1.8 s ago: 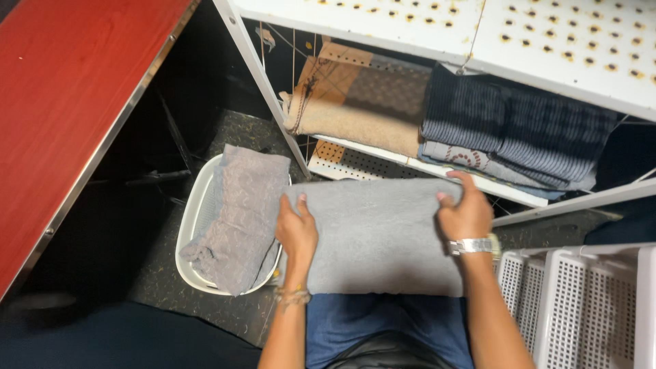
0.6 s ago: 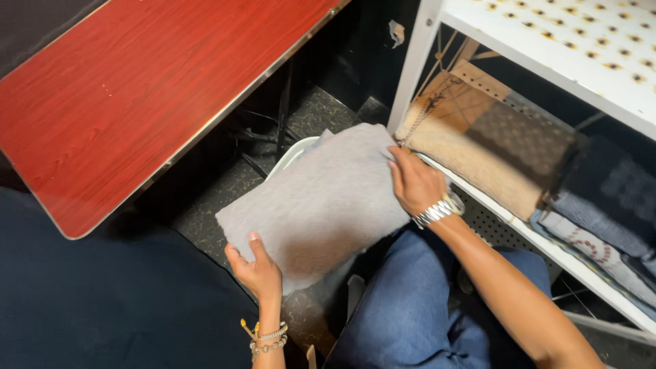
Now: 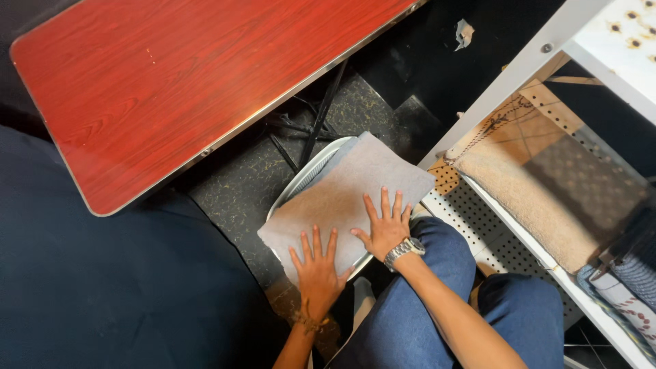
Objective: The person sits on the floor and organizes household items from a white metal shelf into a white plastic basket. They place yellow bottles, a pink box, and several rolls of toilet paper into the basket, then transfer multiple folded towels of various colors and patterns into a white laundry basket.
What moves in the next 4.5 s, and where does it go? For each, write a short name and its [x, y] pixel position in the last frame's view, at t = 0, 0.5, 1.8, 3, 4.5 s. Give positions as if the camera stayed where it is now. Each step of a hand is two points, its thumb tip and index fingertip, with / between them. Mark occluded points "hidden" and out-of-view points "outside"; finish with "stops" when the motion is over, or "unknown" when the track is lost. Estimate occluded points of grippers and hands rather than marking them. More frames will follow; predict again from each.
beige towel with embroidered border: [548, 187] [548, 187] [548, 171] [511, 352] [503, 327]
left hand: [356, 273]/[334, 234] [354, 275]/[330, 230] [519, 139]/[496, 147] [438, 272]/[440, 236] [443, 233]/[432, 221]
right hand: [348, 235]/[364, 197] [372, 226]/[383, 197] [590, 222]/[569, 212] outside/[611, 360] [594, 333]/[616, 325]

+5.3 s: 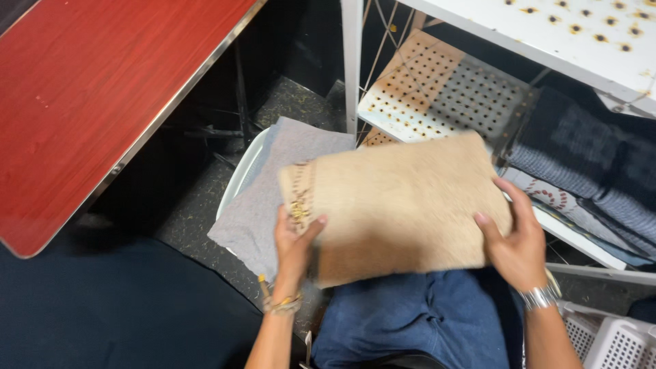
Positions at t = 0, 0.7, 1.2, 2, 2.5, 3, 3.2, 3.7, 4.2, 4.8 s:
beige towel with embroidered border: [395, 210] [280, 187] [281, 190] [287, 186] stops
blue striped towel: hidden hidden hidden outside outside [407, 214] [312, 214] [255, 223] [261, 221] [255, 233]
left hand: [328, 224]/[306, 205] [257, 250]/[237, 233] [251, 257]/[223, 233] [634, 213]/[594, 211] outside/[618, 215] [395, 236]/[381, 210] [315, 236]/[287, 222] [265, 252]/[227, 249] [288, 246]/[262, 231] [414, 214]/[412, 208]
right hand: [479, 220]/[497, 183] [289, 204]/[296, 175] [423, 210]/[421, 197] outside/[651, 236] [654, 272]/outside [443, 213]/[465, 179] [340, 203]/[350, 165] [272, 238]/[261, 220] [278, 241]/[263, 220] [506, 216]/[514, 205]

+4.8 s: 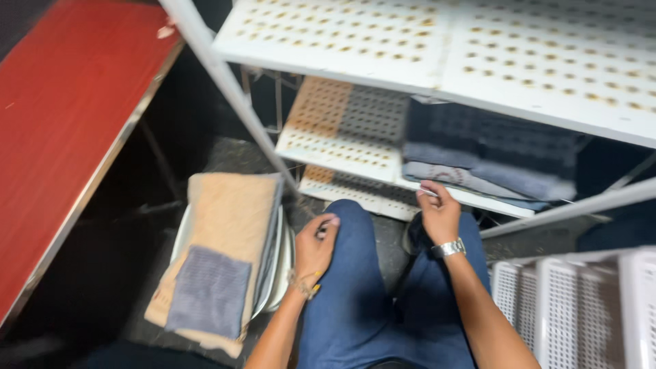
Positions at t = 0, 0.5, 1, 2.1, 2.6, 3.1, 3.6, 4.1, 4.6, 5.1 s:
blue striped towel: [443, 135] [438, 142] [433, 153] [217, 220] [220, 218] [226, 221] stops
blue striped towel: [525, 159] [525, 159] [525, 159] [525, 159] [525, 159] [525, 159] [525, 159] [509, 168] [439, 201] [266, 253]
left hand: [338, 226]/[336, 220] [426, 146]/[404, 151] [418, 168]/[403, 154] [219, 239]/[191, 240] [231, 239]/[211, 225] [245, 222]/[237, 212] [462, 180]/[449, 173] [492, 164]/[478, 165] [447, 205]/[405, 181] [270, 273]/[230, 274]
right hand: [418, 200]/[421, 188] [451, 166]/[469, 168] [453, 170]/[469, 166] [243, 207]/[232, 187] [227, 241]/[226, 221] [354, 195]/[355, 184] [520, 197]/[537, 203] [533, 180]/[539, 183] [471, 224]/[484, 203] [284, 235]/[285, 215]

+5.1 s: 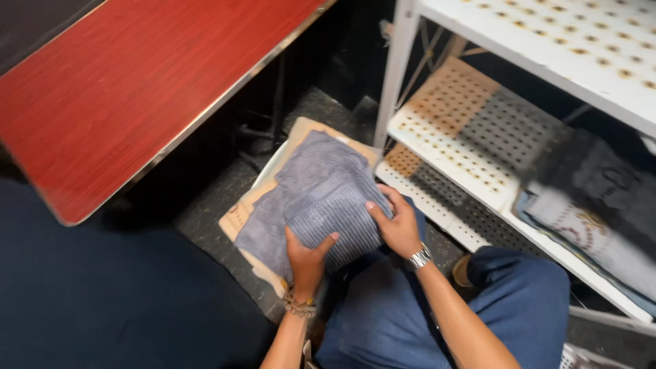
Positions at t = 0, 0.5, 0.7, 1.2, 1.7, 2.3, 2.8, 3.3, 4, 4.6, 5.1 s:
blue striped towel: [338, 215] [281, 219] [282, 218] [268, 226] stops
gray towel with ship wheel embroidery: [600, 210] [600, 210] [600, 210] [600, 210] [621, 232] [612, 238] [630, 232] [455, 277] [452, 271] [470, 281] [470, 328]
left hand: [345, 238]/[306, 220] [284, 237]/[243, 239] [274, 239]/[225, 239] [441, 245]/[442, 239] [591, 269]/[566, 259] [562, 188]/[543, 189] [566, 188]/[554, 167] [396, 258]/[379, 215] [416, 228]/[417, 211] [413, 242]/[422, 224] [391, 346]/[411, 325]
right hand: [370, 208]/[378, 190] [297, 205]/[299, 189] [335, 207]/[338, 191] [609, 290]/[605, 288] outside/[646, 283] outside outside [565, 353]/[570, 343] [519, 274]/[531, 252] [568, 325]/[595, 324] outside

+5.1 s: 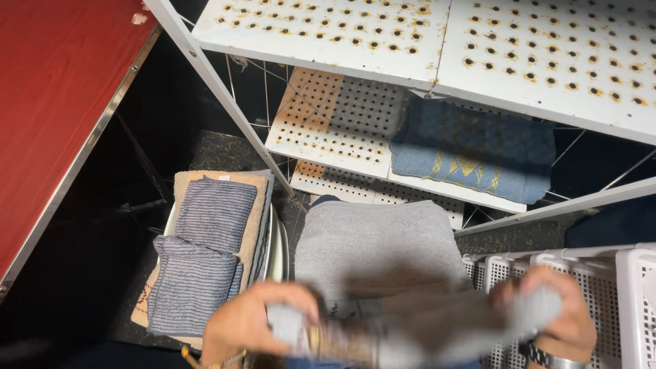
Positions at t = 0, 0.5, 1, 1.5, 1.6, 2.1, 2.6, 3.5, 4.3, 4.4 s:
gray towel with ship wheel embroidery: [384, 292] [380, 238] [378, 239] [282, 220] [230, 230] [213, 256] [214, 249] stops
blue towel with gold pattern: [473, 151] [473, 151] [473, 151] [473, 151] [473, 151] [473, 151] [473, 151] [485, 170] [471, 183] [468, 201]
left hand: [306, 351]/[318, 322] [332, 207]/[305, 201] [331, 225]/[306, 225] [212, 277]/[184, 282] [178, 302]/[145, 313] [189, 317]/[174, 335] [176, 300]/[147, 303] [431, 160]/[401, 153] [390, 174]/[373, 166] [373, 208]/[360, 194]
right hand: [524, 314]/[517, 291] [418, 207]/[444, 194] [426, 230]/[451, 233] [365, 185]/[372, 171] [313, 178]/[319, 161] [219, 221]/[221, 193] [345, 181]/[344, 174] [501, 196]/[526, 188] [518, 194]/[539, 186] [510, 221]/[536, 203]

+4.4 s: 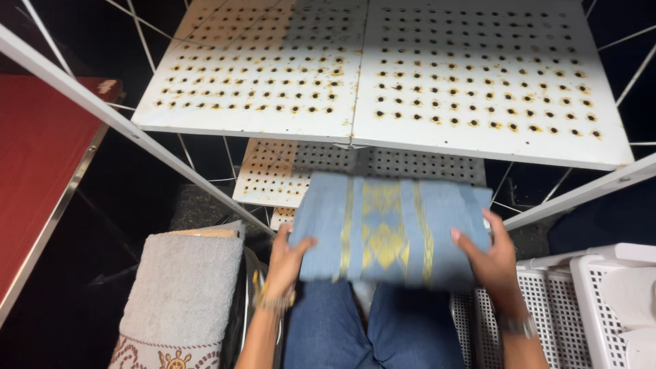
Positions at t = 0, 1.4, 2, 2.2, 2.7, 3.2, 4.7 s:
blue towel with gold pattern: [390, 231] outside [345, 311] [337, 310] [168, 331] [130, 342] [140, 264]
left hand: [318, 246]/[308, 233] outside [291, 273]/[271, 271] [290, 291]/[274, 284] outside outside [371, 230]/[380, 217]
right hand: [448, 239]/[473, 217] outside [404, 280]/[434, 263] [399, 302]/[432, 275] [280, 243]/[276, 222] [196, 259]/[204, 238] [425, 228]/[400, 222]

